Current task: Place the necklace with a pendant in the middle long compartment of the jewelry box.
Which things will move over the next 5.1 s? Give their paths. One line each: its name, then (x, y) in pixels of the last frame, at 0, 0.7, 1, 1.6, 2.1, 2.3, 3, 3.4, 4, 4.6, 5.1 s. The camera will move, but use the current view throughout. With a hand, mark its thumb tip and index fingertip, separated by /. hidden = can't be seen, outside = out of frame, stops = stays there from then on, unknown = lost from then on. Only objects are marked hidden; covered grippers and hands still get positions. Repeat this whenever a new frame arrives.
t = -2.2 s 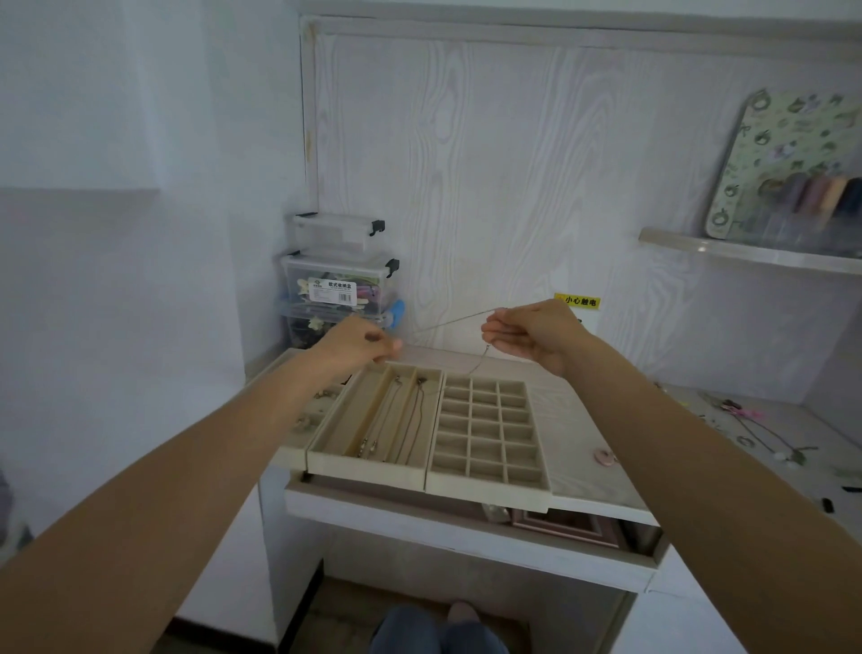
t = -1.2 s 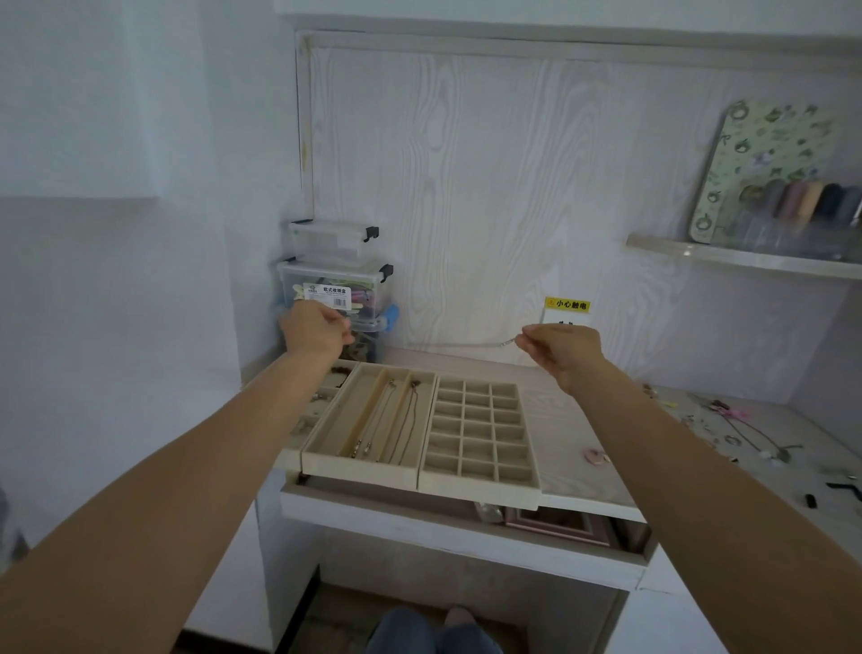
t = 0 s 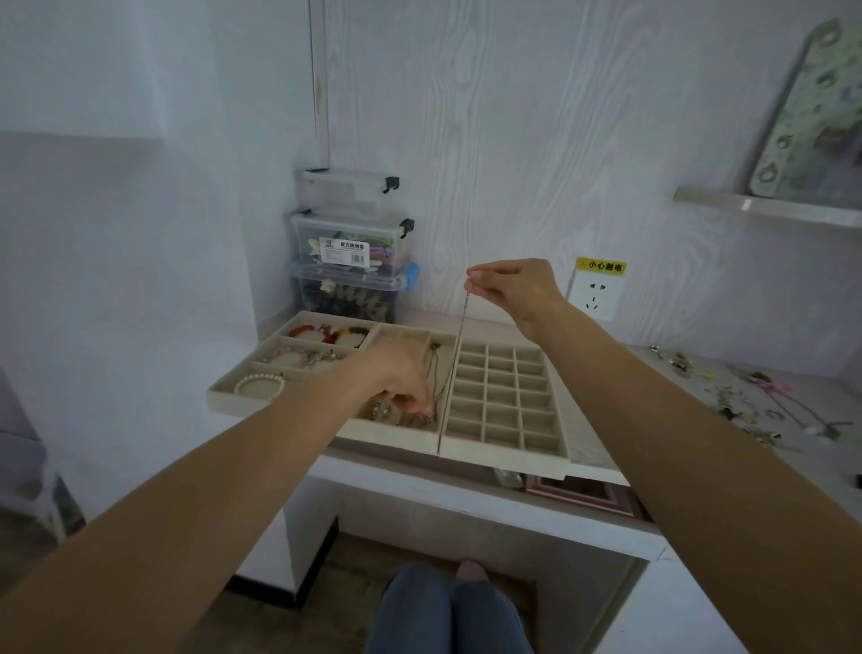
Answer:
thin silver chain necklace: (455, 351) (455, 351) (449, 358) (444, 373) (442, 390) (441, 395) (441, 396) (440, 393) (439, 388) (437, 381) (435, 389)
left hand: (420, 405)/(420, 408) (434, 414)/(434, 406) (422, 334)/(421, 347) (440, 313)/(446, 317) (431, 318)/(438, 308) (431, 325)/(436, 312) (424, 321)/(433, 312) (422, 319)/(433, 322) (421, 330)/(429, 341) (396, 396)/(431, 406) (395, 391)/(430, 392)
right hand: (473, 277)/(471, 272) (468, 280)/(464, 272) (459, 282)/(459, 275) (457, 289)/(455, 286) (453, 319)/(451, 318) (450, 322)/(447, 324) (446, 337)/(448, 333) (452, 328)/(454, 340) (452, 341)/(432, 336) (447, 409)/(422, 422) (463, 373)/(436, 383)

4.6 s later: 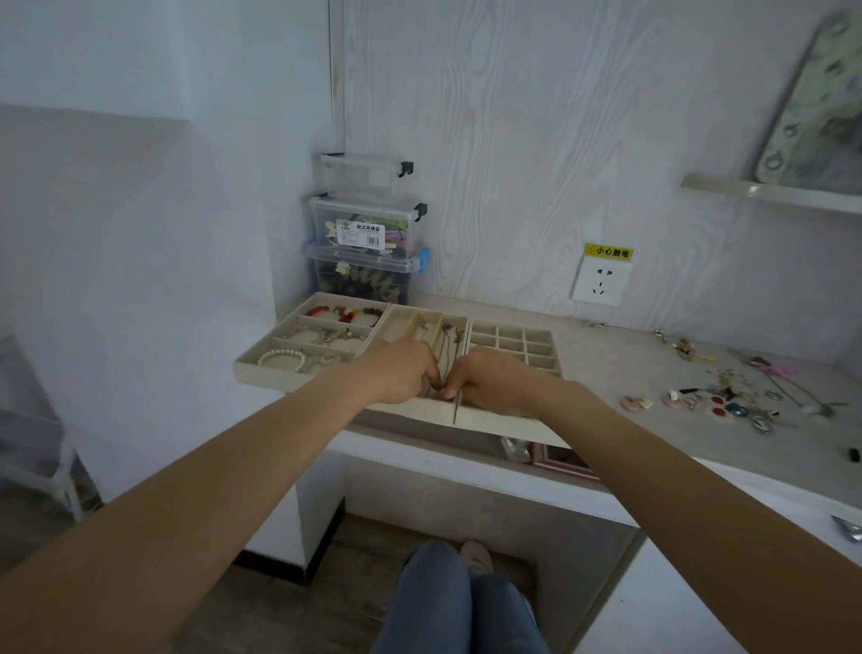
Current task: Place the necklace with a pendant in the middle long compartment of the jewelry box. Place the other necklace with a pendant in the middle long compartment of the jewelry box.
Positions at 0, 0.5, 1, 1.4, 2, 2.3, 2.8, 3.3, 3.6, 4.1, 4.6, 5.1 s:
necklace with dark pendant: (785, 386) (785, 386) (785, 386) (785, 386) (792, 389) (810, 358) (786, 323) (773, 316) (724, 320) (575, 284) (451, 245) (420, 258)
left hand: (414, 370)/(446, 381) (412, 365)/(445, 368) (553, 330)/(564, 330) (706, 364)/(706, 367) (782, 385)/(789, 384) (779, 356)/(772, 359) (756, 288)/(747, 297) (739, 276)/(751, 294) (717, 272)/(731, 309) (556, 232)/(577, 225) (462, 264)/(454, 247) (395, 268)/(395, 267)
right hand: (461, 383)/(437, 396) (478, 349)/(451, 359) (637, 352)/(621, 338) (792, 401)/(783, 389) (804, 397)/(799, 406) (846, 354)/(846, 358) (834, 343)/(855, 337) (817, 343)/(818, 350) (778, 327)/(769, 340) (623, 274)/(617, 287) (450, 229)/(453, 242) (442, 251)/(443, 256)

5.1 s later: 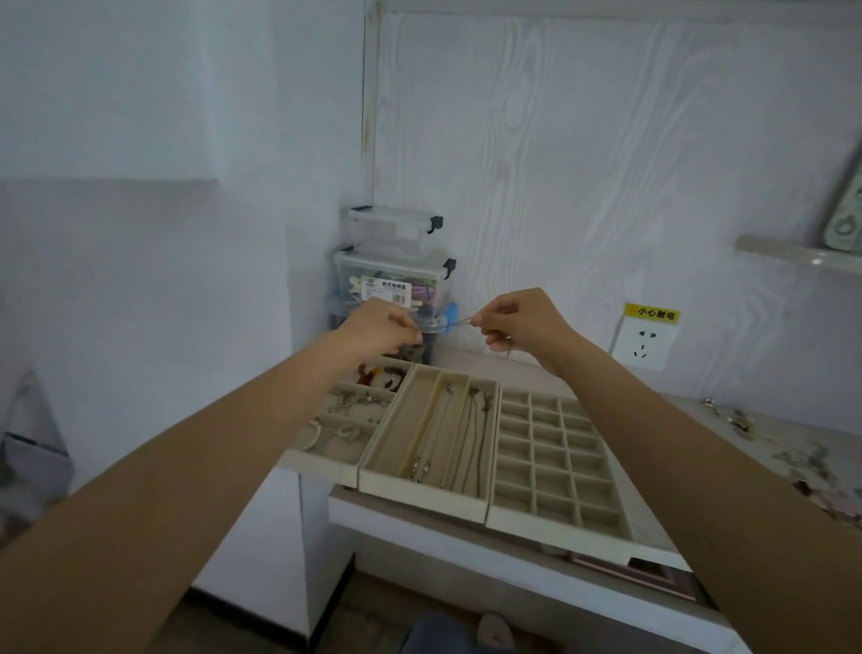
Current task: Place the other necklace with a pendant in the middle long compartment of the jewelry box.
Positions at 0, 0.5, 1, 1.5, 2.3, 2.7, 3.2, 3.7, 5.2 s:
necklace with dark pendant: (448, 325) (432, 325) (395, 407) (397, 423) (403, 426) (403, 429) (403, 428) (402, 432) (399, 435)
left hand: (421, 336)/(421, 334) (402, 317)/(403, 323) (402, 383)/(400, 393) (406, 384)/(407, 393) (414, 396)/(408, 400) (412, 401)/(405, 399) (413, 407)/(407, 399) (409, 405)/(400, 394) (379, 451)/(383, 450)
right hand: (474, 321)/(474, 325) (466, 329)/(469, 332) (441, 363)/(442, 365) (431, 365)/(425, 364) (419, 362)/(413, 359) (414, 364)/(410, 361) (419, 366)/(414, 361) (421, 363)/(420, 354) (418, 418)/(410, 420)

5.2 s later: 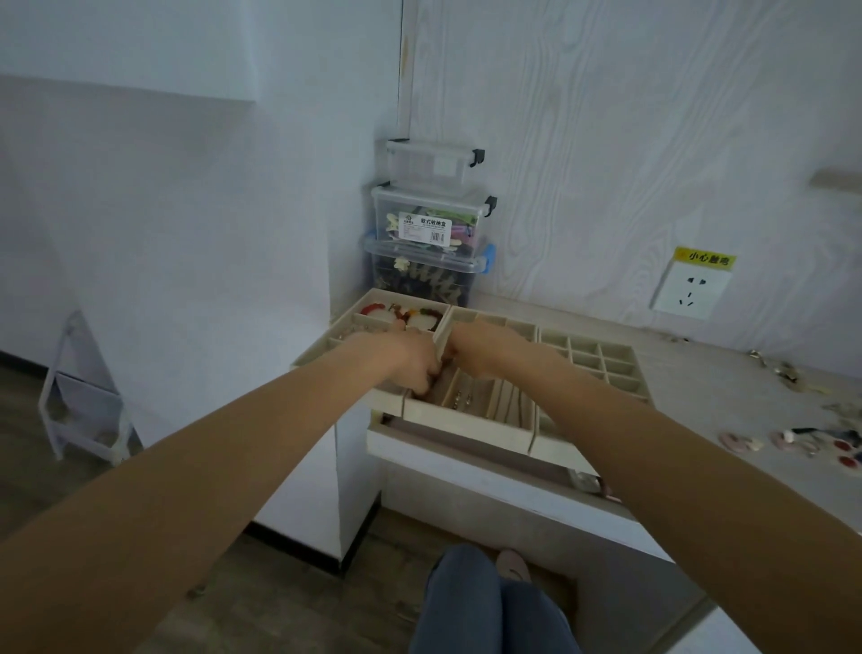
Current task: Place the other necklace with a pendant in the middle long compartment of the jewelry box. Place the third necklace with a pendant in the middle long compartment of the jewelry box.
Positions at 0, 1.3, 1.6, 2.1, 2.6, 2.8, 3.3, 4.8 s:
left hand: (422, 384)/(424, 385) (417, 364)/(434, 384) (434, 338)/(442, 345) (428, 334)/(434, 332) (426, 335)/(434, 332) (431, 330)/(436, 325) (451, 319)/(452, 318) (842, 411)/(839, 402)
right hand: (459, 356)/(449, 358) (475, 337)/(451, 329) (487, 304)/(478, 306) (463, 319)/(459, 320) (461, 321)/(460, 322) (459, 320)/(458, 321) (470, 308)/(460, 307) outside

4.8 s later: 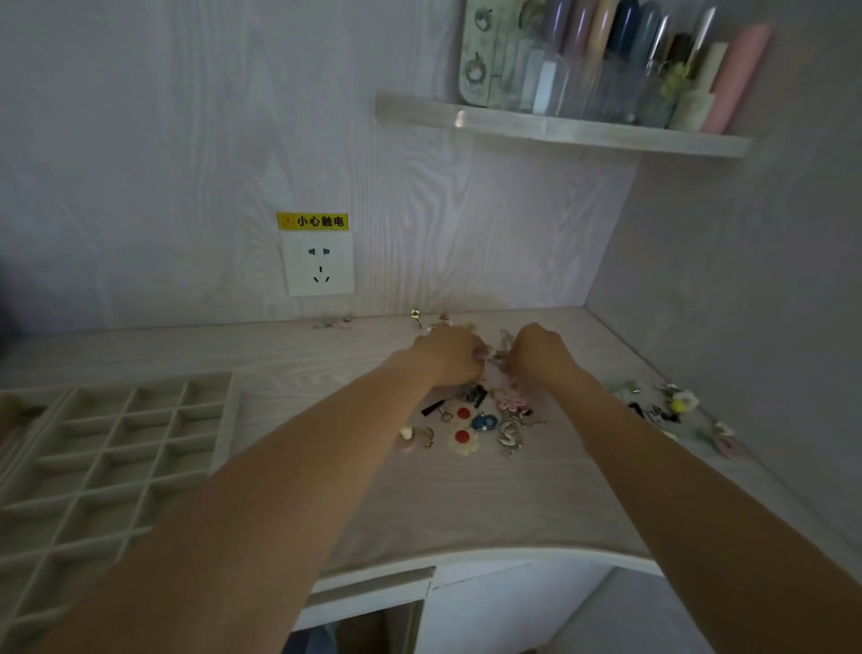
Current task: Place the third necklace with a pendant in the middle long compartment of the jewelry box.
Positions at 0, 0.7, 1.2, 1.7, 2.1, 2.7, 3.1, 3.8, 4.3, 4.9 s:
pale fine necklace with small pendant: (501, 353) (504, 349) (497, 319) (466, 285) (360, 302) outside outside outside outside outside
left hand: (475, 363)/(480, 348) (458, 354)/(464, 332) (458, 311)/(473, 291) (460, 276)/(463, 286) (342, 267)/(359, 290) (30, 298)/(7, 298) outside outside outside outside
right hand: (510, 364)/(518, 366) (507, 345)/(518, 345) (501, 289)/(508, 287) (480, 240)/(482, 244) (421, 274)/(417, 278) (200, 350)/(223, 382) outside outside outside outside

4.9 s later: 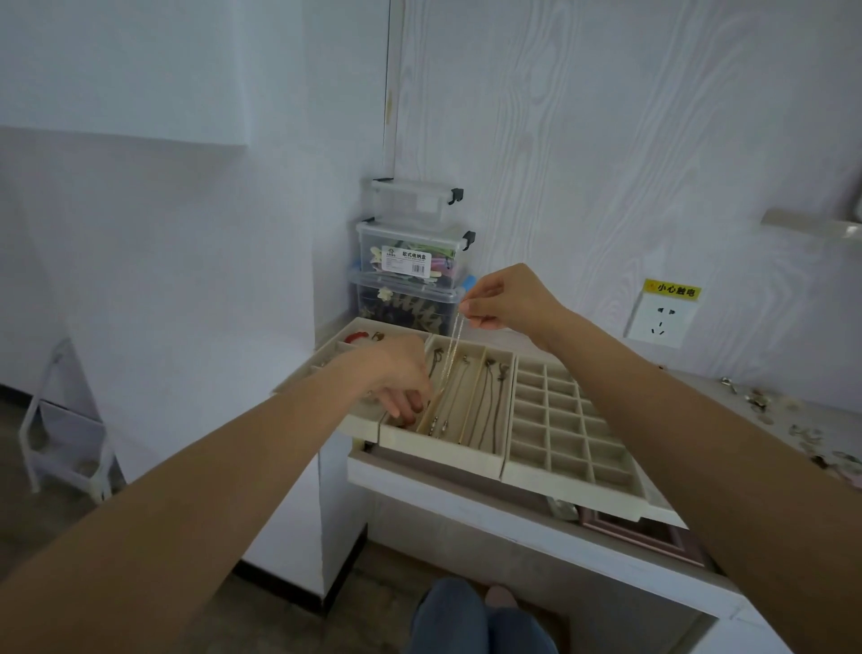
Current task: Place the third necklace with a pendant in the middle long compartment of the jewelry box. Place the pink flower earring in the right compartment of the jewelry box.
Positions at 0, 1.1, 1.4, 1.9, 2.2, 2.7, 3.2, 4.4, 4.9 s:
pale fine necklace with small pendant: (443, 371) (428, 385) (427, 389) stops
left hand: (431, 398)/(428, 396) (437, 327)/(439, 335) (429, 318)/(433, 326) (426, 332)/(433, 343) (422, 337)/(431, 344) (426, 345)/(431, 335) (458, 330)/(475, 330) (714, 476)/(709, 459) (720, 474)/(717, 459)
right hand: (459, 307)/(461, 306) (451, 330)/(449, 330) (452, 335)/(452, 335) (451, 335)/(453, 338) (455, 343)/(454, 340) (458, 344)/(450, 339) (506, 325)/(492, 318) (766, 468)/(738, 449) (764, 455)/(746, 451)

